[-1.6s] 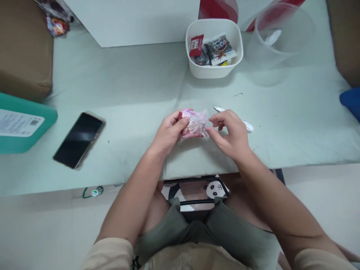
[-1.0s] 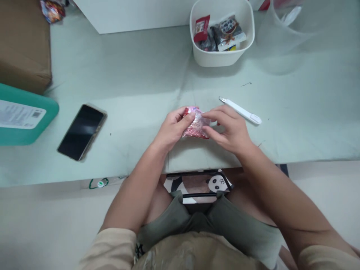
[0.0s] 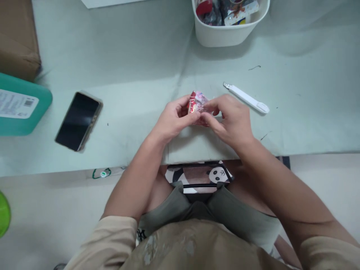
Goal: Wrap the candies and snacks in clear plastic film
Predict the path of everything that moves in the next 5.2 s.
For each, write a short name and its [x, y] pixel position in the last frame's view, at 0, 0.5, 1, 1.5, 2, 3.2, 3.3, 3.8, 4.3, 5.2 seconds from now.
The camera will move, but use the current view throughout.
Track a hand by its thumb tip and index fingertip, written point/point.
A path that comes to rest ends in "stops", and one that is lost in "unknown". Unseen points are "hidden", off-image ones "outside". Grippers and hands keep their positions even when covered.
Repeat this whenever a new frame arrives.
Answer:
bunch of red and pink snack packets: [197, 106] [194, 103] [193, 102] [193, 112] [191, 114] [191, 102] [192, 101] [185, 99] [183, 97] [193, 113]
clear plastic film: [199, 107] [198, 108] [197, 105] [214, 108] [209, 93] [200, 80] [199, 79] [184, 77] [171, 77] [193, 93]
left hand: [205, 112]/[205, 105] [201, 100]/[204, 87] [194, 96]/[201, 88] [196, 110]/[203, 113] [195, 117]/[203, 109] [184, 88]/[193, 84] [184, 88]/[192, 84] [195, 97]/[183, 77] [184, 89]/[183, 88] [186, 92]/[196, 96]
right hand: [201, 113]/[205, 111] [209, 105]/[207, 109] [203, 114]/[202, 120] [237, 81]/[231, 86] [216, 100]/[215, 101] [210, 97]/[217, 114] [216, 92]/[219, 111] [195, 107]/[206, 121] [213, 96]/[212, 109] [196, 111]/[209, 108]

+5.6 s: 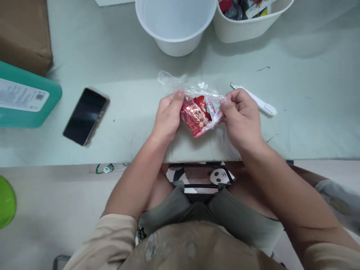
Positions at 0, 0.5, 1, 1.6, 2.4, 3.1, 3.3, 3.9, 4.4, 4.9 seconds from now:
bunch of red and pink snack packets: [200, 114] [189, 109] [186, 102] [190, 106] [193, 94] [199, 95] [202, 99] [212, 91] [215, 89] [210, 91]
clear plastic film: [197, 98] [189, 87] [184, 85] [187, 88] [191, 79] [199, 84] [202, 87] [215, 77] [212, 83] [209, 83]
left hand: [185, 84]/[189, 100] [169, 77]/[179, 99] [160, 73]/[171, 98] [169, 81]/[175, 94] [207, 98]/[194, 90] [200, 94]/[202, 89] [190, 91]/[205, 89] [206, 107]/[199, 103] [196, 96]/[192, 103] [200, 103]/[193, 111]
right hand: [219, 97]/[220, 106] [198, 121]/[203, 118] [210, 114]/[210, 120] [196, 114]/[205, 111] [205, 111]/[207, 116] [196, 112]/[200, 110] [198, 112]/[201, 110] [202, 106]/[212, 103] [209, 96]/[211, 95] [201, 107]/[206, 93]

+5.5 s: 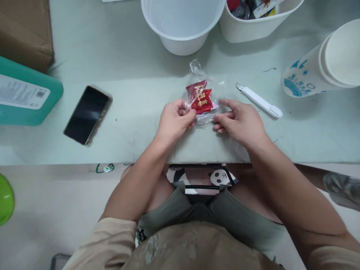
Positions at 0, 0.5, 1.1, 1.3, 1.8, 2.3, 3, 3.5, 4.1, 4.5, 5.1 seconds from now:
bunch of red and pink snack packets: [201, 97] [199, 98] [198, 100] [195, 101] [196, 101] [193, 104] [193, 108] stops
clear plastic film: [204, 94] [202, 93] [204, 93] [203, 96] [200, 101] [199, 104] [198, 108] [198, 102] [198, 102] [199, 100] [199, 107]
left hand: [193, 113]/[190, 113] [191, 112]/[188, 112] [192, 112]/[188, 114] [189, 114]/[186, 115] [182, 112]/[178, 112] [183, 109]/[178, 108] [177, 91]/[175, 101] unknown
right hand: [211, 116]/[212, 103] [204, 122]/[203, 122] [199, 121]/[200, 125] [205, 119]/[207, 123] [223, 116]/[225, 120] [220, 118]/[221, 116] [223, 113]/[215, 107] [220, 109]/[226, 95] [208, 115]/[210, 111] [214, 113]/[219, 110] [218, 127]/[214, 125]

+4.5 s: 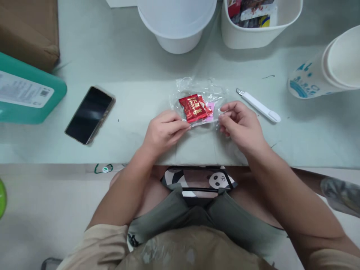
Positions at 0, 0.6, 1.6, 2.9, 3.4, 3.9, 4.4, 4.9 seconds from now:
bunch of red and pink snack packets: [196, 109] [196, 109] [196, 109] [202, 119] [211, 110] [214, 110] [241, 100] [270, 91]
clear plastic film: [201, 103] [201, 110] [197, 122] [179, 115] [180, 114] [184, 116] [192, 105] [191, 105]
left hand: [189, 127]/[188, 129] [187, 137]/[190, 137] [170, 128]/[166, 131] [158, 100]/[159, 112] [158, 97]/[158, 111] [155, 99]/[155, 109] [153, 98]/[153, 108] [153, 95]/[152, 107]
right hand: [215, 116]/[220, 113] [219, 130]/[215, 128] [227, 127]/[224, 122] [198, 126]/[201, 105] [211, 118]/[206, 100] [208, 121]/[207, 99] [234, 102]/[240, 87] [280, 79]/[241, 77]

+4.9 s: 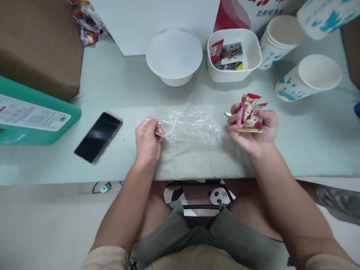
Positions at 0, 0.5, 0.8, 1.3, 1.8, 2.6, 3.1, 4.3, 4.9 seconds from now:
bunch of red and pink snack packets: [250, 114] [228, 52] [225, 35] [229, 53] stops
clear plastic film: [188, 126] [195, 127] [190, 126] [176, 129] [207, 133] [206, 131] [202, 128] [201, 127] [207, 133]
left hand: [158, 120]/[157, 129] [162, 119]/[161, 127] [160, 118]/[159, 126] [161, 119]/[162, 131] [178, 112]/[176, 119] [190, 120]/[185, 124] [187, 112]/[180, 117] [185, 109]/[179, 117] [192, 117]/[188, 119]
right hand: [254, 107]/[226, 105] [220, 62]/[224, 32] [218, 38]/[227, 17] [210, 131]/[215, 112] [227, 122]/[226, 127] [239, 117]/[233, 115] [226, 124]/[223, 125] [218, 140]/[209, 129] [235, 117]/[226, 123]

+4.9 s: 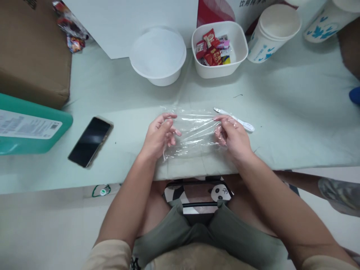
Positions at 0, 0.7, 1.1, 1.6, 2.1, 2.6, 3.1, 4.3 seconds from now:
clear plastic film: [193, 132] [193, 125] [193, 126] [197, 130] [197, 125] [195, 134] [198, 128] [213, 122]
left hand: [177, 117]/[175, 119] [167, 124]/[166, 120] [171, 125]/[170, 119] [168, 126]/[169, 127] [173, 126]/[170, 116] [179, 128]/[171, 116] [180, 123]/[173, 114] [174, 114]/[180, 122]
right hand: [219, 114]/[213, 121] [224, 122]/[224, 118] [216, 125]/[222, 109] [222, 126]/[223, 132] [230, 127]/[220, 130] [209, 144]/[209, 121] [221, 120]/[227, 119] [244, 111]/[243, 113]

